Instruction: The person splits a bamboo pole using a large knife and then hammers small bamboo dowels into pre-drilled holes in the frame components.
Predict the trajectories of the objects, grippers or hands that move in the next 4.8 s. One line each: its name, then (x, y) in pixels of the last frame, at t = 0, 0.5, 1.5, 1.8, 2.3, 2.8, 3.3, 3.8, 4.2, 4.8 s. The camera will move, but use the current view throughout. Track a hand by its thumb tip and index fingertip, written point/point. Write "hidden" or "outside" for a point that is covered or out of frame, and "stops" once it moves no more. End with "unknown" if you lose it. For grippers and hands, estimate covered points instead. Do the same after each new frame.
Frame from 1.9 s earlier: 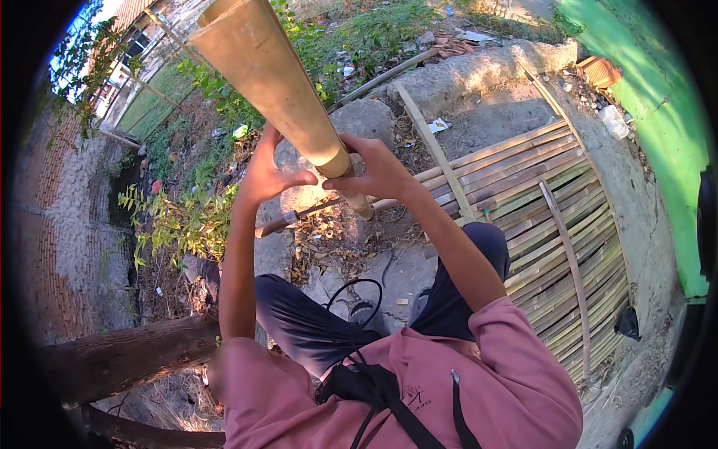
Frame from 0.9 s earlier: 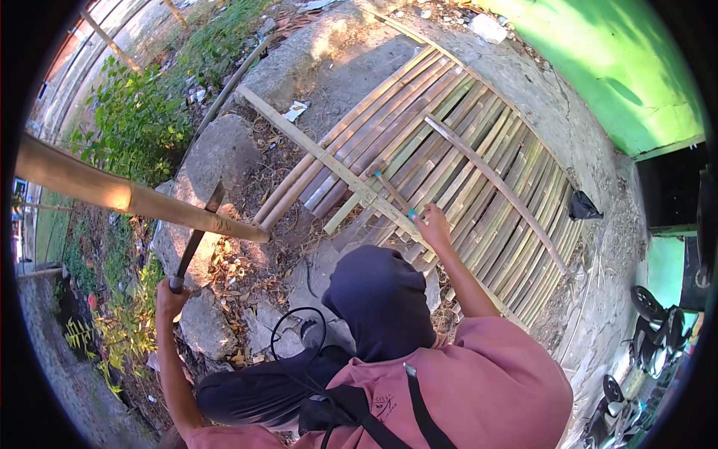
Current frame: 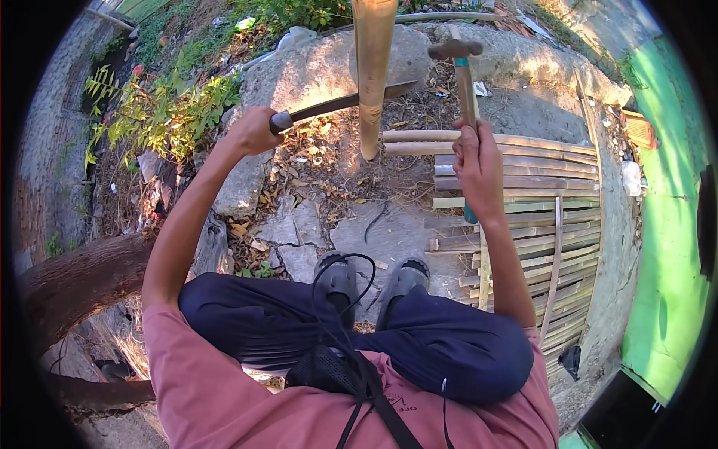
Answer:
split bamboo pole: (374, 51) (371, 50) (373, 60) (378, 62) (371, 59) (373, 61) (365, 68) (326, 61) (355, 77) (331, 58)
large knife with gray handle: (325, 108) (323, 112) (323, 113) (326, 118) (324, 123) (325, 124) (323, 130) (315, 136) (322, 143) (319, 137)
hammer with teal-trimmed wooden handle: (467, 107) (462, 61) (459, 60) (431, 88) (414, 116) (416, 115) (416, 127) (457, 140) (456, 148) (431, 103)
left hand: (280, 134)/(272, 130) (275, 138)/(270, 134) (273, 143)/(271, 137) (281, 144)/(277, 139) (278, 150)/(278, 141) (280, 149)/(278, 143) (278, 148)/(272, 143) (272, 164)/(272, 157) (277, 160)/(280, 152) (277, 157)/(279, 150)
right hand: (466, 124)/(455, 129) (457, 84)/(456, 89) (457, 83)/(460, 92) (439, 105)/(442, 110) (420, 124)/(426, 131) (424, 121)/(428, 128) (419, 138)/(423, 144) (456, 156)/(453, 156) (444, 156)/(451, 159) (392, 107)/(418, 114)

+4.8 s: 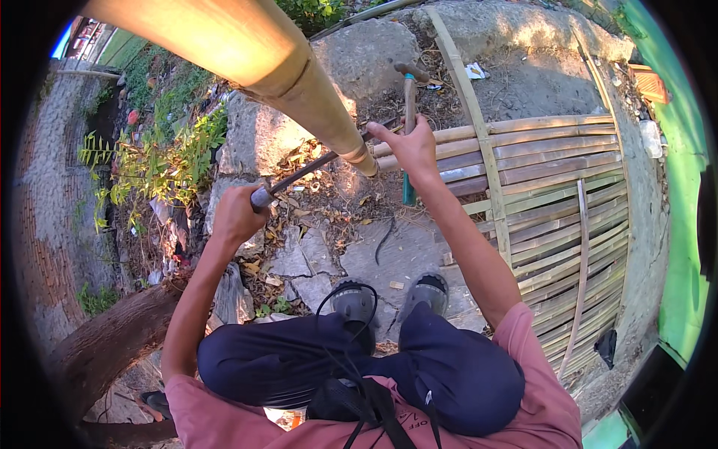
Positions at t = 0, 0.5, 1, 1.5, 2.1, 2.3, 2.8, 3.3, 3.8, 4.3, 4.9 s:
split bamboo pole: (294, 84) (259, 65) (206, 137) (291, 80) (323, 72) (315, 83) (323, 56) (322, 72) (316, 77) (315, 99) (437, 28)
large knife with gray handle: (303, 172) (299, 155) (273, 186) (287, 171) (283, 178) (281, 178) (285, 180) (284, 183) (288, 184) (286, 179) (321, 186)
hammer with teal-trimmed wooden handle: (411, 116) (413, 104) (374, 124) (389, 155) (385, 116) (420, 92) (390, 96) (407, 59) (370, 145) (396, 72) (421, 139)
left hand: (262, 203)/(264, 195) (252, 192)/(249, 187) (232, 218)/(234, 208) (239, 209)/(237, 200) (242, 212)/(242, 203) (245, 212)/(244, 203) (252, 219)/(253, 208) (255, 223)/(254, 211) (256, 224)/(254, 212) (258, 218)/(255, 208) (292, 218)/(295, 209)
right hand: (371, 125)/(406, 123) (387, 108)/(405, 110) (362, 133)/(374, 133) (396, 167)/(391, 169) (385, 137)/(387, 141) (392, 129)/(393, 133) (373, 129)/(380, 135) (376, 102)/(378, 112) (367, 159)/(378, 165) (374, 115)/(380, 119) (420, 151)/(426, 158)

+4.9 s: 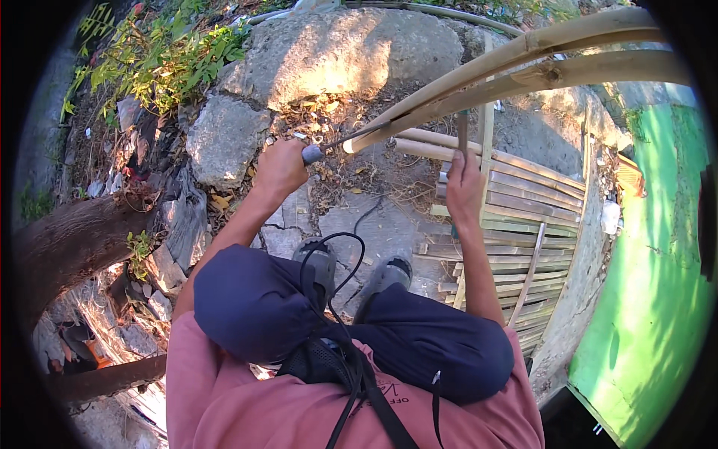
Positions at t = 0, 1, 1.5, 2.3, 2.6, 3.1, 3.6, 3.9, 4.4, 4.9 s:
split bamboo pole: (516, 67) (313, 29) (300, 28) (237, 49) (272, 66) (241, 44) (249, 54) (237, 47) (242, 39) (330, 64)
large knife with gray handle: (342, 140) (295, 151) (291, 158) (283, 165) (293, 172) (293, 164) (295, 170) (287, 168) (290, 166) (308, 173)
hammer with teal-trimmed wooden handle: (462, 140) (449, 111) (404, 105) (366, 97) (366, 146) (367, 148) (376, 139) (364, 129) (368, 148) (383, 153)
left hand: (300, 161)/(305, 153) (262, 194)/(258, 190) (261, 199)/(257, 195) (256, 206)/(251, 202) (265, 203)/(261, 196) (262, 204)/(256, 202) (266, 203)/(262, 197) (259, 207)/(256, 201) (262, 204)/(258, 197) (271, 202)/(272, 194)
right hand: (459, 150)/(456, 157) (430, 132)/(426, 138) (401, 132)/(404, 137) (381, 128)/(383, 136) (370, 158)/(376, 158) (376, 158)/(382, 160) (381, 150)/(388, 153) (371, 149)/(377, 146) (381, 155)/(384, 156) (388, 156)/(393, 162)

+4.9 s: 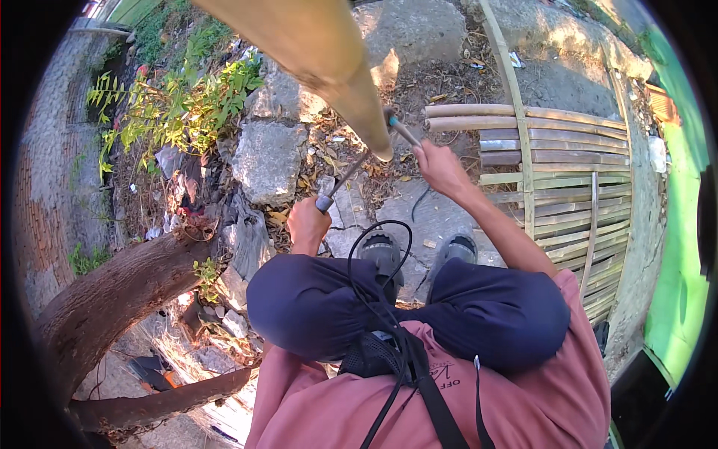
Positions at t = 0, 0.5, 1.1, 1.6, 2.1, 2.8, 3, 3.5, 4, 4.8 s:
split bamboo pole: (334, 70) (296, 50) (405, 11) (481, 15) outside outside (482, 6) (469, 0) (489, 10) (436, 20)
large knife with gray handle: (348, 174) (341, 161) (355, 167) (363, 167) (365, 157) (368, 161) (369, 162) (366, 158) (366, 158) (360, 157)
hammer with teal-trimmed wooden handle: (408, 136) (446, 107) (455, 139) (463, 141) (466, 150) (464, 153) (466, 154) (445, 146) (441, 124) (419, 105)
left hand: (320, 210)/(319, 202) (317, 203)/(315, 195) (329, 199)/(326, 195) (344, 195)/(340, 192) (350, 189)/(343, 190) (350, 191)/(343, 190) (351, 191)/(344, 190) (344, 192)/(339, 187) (342, 192)/(336, 187) (339, 191)/(332, 184)
right hand: (413, 138)/(420, 142) (447, 118)/(448, 127) (456, 147)/(460, 158) (463, 146)/(465, 159) (469, 156)/(470, 169) (467, 159)/(468, 173) (467, 159)/(470, 173) (447, 157)/(451, 161) (429, 145)/(432, 147) (414, 135)/(418, 134)

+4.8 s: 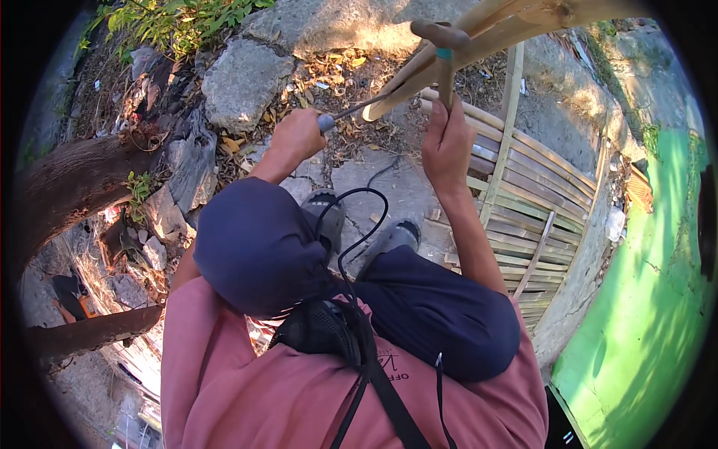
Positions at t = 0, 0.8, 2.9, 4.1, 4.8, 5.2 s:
split bamboo pole: (494, 25) (459, 22) outside outside outside (328, 11)
large knife with gray handle: (353, 110) (351, 109) (337, 107) (332, 115) (335, 114) (330, 126)
hammer with teal-trimmed wooden handle: (445, 84) (421, 79) (398, 73) (379, 124) (415, 87) (404, 115)
left hand: (318, 136)/(313, 126) (314, 134)/(307, 127) (310, 135)/(301, 131) (313, 138)/(304, 132) (310, 141)/(299, 137) (306, 146)/(298, 142)
right hand: (427, 109)/(429, 111) (416, 106)/(421, 106) (398, 102)/(406, 107) (390, 137)/(399, 135) (422, 99)/(426, 105) (410, 117)/(412, 124)

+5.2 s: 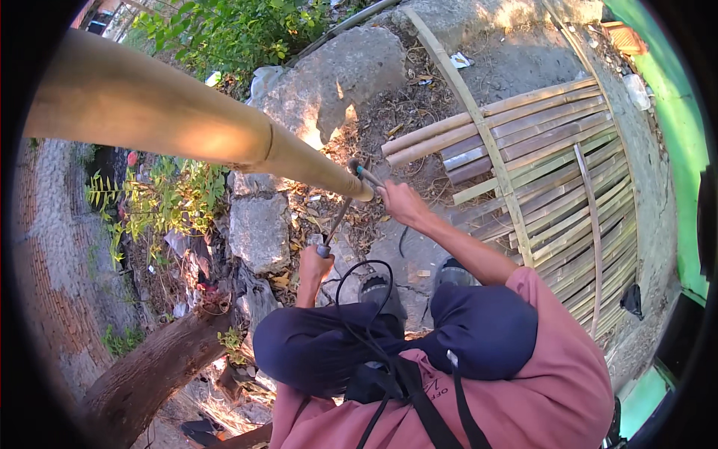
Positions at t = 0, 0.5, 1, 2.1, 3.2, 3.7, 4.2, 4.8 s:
split bamboo pole: (264, 144) (210, 143) (216, 157) (249, 139) (229, 139) (252, 138) (257, 127) (269, 123)
hammer with teal-trimmed wooden handle: (374, 181) (354, 155) (352, 152) (375, 173) (352, 123) (370, 165) (374, 172) (368, 148)
right hand: (378, 180)/(386, 181) (364, 167)/(373, 164) (362, 165)/(372, 166) (380, 176)/(389, 176) (355, 145)/(361, 145) (375, 174)/(383, 173) (377, 171)/(384, 171) (370, 161)/(376, 161)

